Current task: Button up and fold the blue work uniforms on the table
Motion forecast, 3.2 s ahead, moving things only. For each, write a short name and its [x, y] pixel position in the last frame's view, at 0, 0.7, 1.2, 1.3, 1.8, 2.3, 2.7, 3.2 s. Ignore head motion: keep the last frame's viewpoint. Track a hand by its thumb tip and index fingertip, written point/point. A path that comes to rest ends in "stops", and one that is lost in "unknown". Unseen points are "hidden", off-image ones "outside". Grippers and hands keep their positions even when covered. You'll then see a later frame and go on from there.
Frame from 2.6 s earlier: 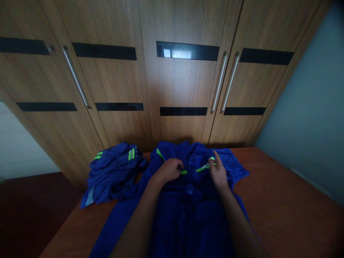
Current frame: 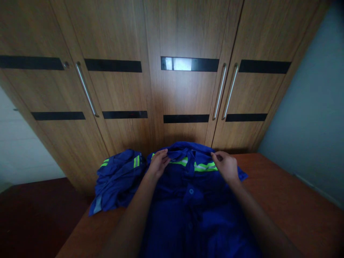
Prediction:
left hand: [167, 152]/[167, 152] [170, 146]/[169, 146] [168, 148]/[169, 144] [170, 148]/[171, 143] [176, 146]/[180, 142] [177, 127]/[179, 119] [161, 156]/[161, 152] [143, 200]/[137, 205]
right hand: [212, 153]/[213, 158] [211, 155]/[212, 160] [211, 155]/[211, 160] [211, 154]/[211, 159] [212, 155]/[211, 155] [201, 127]/[199, 122] [210, 161]/[207, 155] [242, 197]/[244, 210]

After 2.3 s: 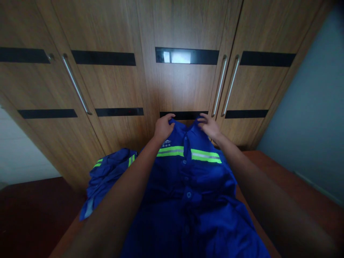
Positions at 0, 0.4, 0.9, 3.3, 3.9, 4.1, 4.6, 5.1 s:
blue work shirt with reflective stripes: [188, 201] [188, 204] [188, 208] [199, 210] [201, 209] [204, 211] [205, 209] [201, 206]
left hand: [174, 126]/[176, 117] [157, 156]/[157, 152] [137, 203]/[132, 208] [126, 161]/[120, 153] [133, 205]/[131, 194] [139, 191]/[138, 184] [136, 163]/[136, 164] unknown
right hand: [200, 125]/[197, 119] [209, 160]/[205, 154] [241, 197]/[243, 210] [242, 175]/[240, 174] [247, 174]/[248, 179] [250, 174]/[250, 179] [249, 170]/[249, 173] [239, 171]/[241, 167]

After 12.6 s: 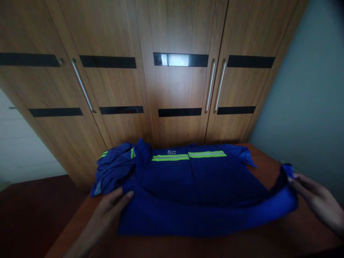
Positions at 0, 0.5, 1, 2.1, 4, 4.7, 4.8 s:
blue work shirt with reflective stripes: [199, 195] [195, 188] [198, 191] [203, 198] [202, 201] stops
left hand: [133, 195]/[137, 197] [142, 182]/[142, 180] [140, 194]/[140, 186] [157, 199]/[161, 186] [158, 223]/[163, 200] [158, 223]/[163, 200] unknown

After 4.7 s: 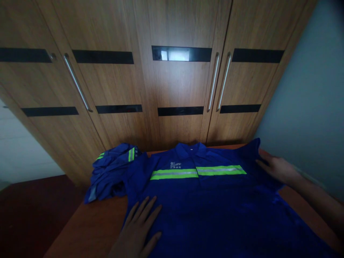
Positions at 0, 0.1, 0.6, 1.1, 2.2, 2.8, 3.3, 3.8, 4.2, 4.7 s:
right hand: [253, 166]/[251, 164] [248, 174]/[245, 169] [234, 187]/[234, 176] [236, 180]/[238, 172] [221, 172]/[218, 171] [221, 172]/[217, 171] [221, 172]/[217, 171] [221, 172]/[217, 171] [221, 172]/[217, 171] [225, 172]/[220, 167]

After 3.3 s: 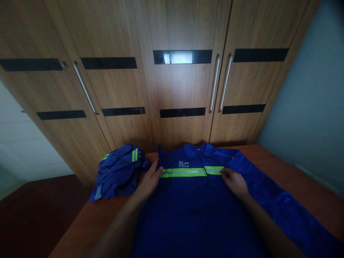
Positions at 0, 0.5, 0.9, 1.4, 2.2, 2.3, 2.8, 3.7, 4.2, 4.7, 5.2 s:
blue work shirt with reflective stripes: [212, 208] [212, 208] [212, 209] [202, 209] [202, 209] [202, 209] [201, 207] [202, 202] [208, 220] [206, 217] [208, 215]
left hand: [163, 167]/[162, 160] [174, 188]/[170, 176] [173, 189]/[168, 176] [163, 193]/[160, 180] [162, 182]/[159, 174] [160, 166]/[162, 160] [155, 161]/[159, 154] [151, 165]/[153, 167] [138, 219]/[147, 221] [157, 221]/[176, 213] [217, 241]/[218, 211]
right hand: [224, 174]/[220, 173] [224, 174]/[220, 173] [223, 174]/[220, 173] [227, 174]/[222, 169] [234, 173]/[232, 170] [233, 163]/[229, 157] [230, 158]/[224, 154] [252, 159]/[247, 157] [283, 211]/[265, 201] [262, 212]/[247, 197] [222, 221]/[209, 202]

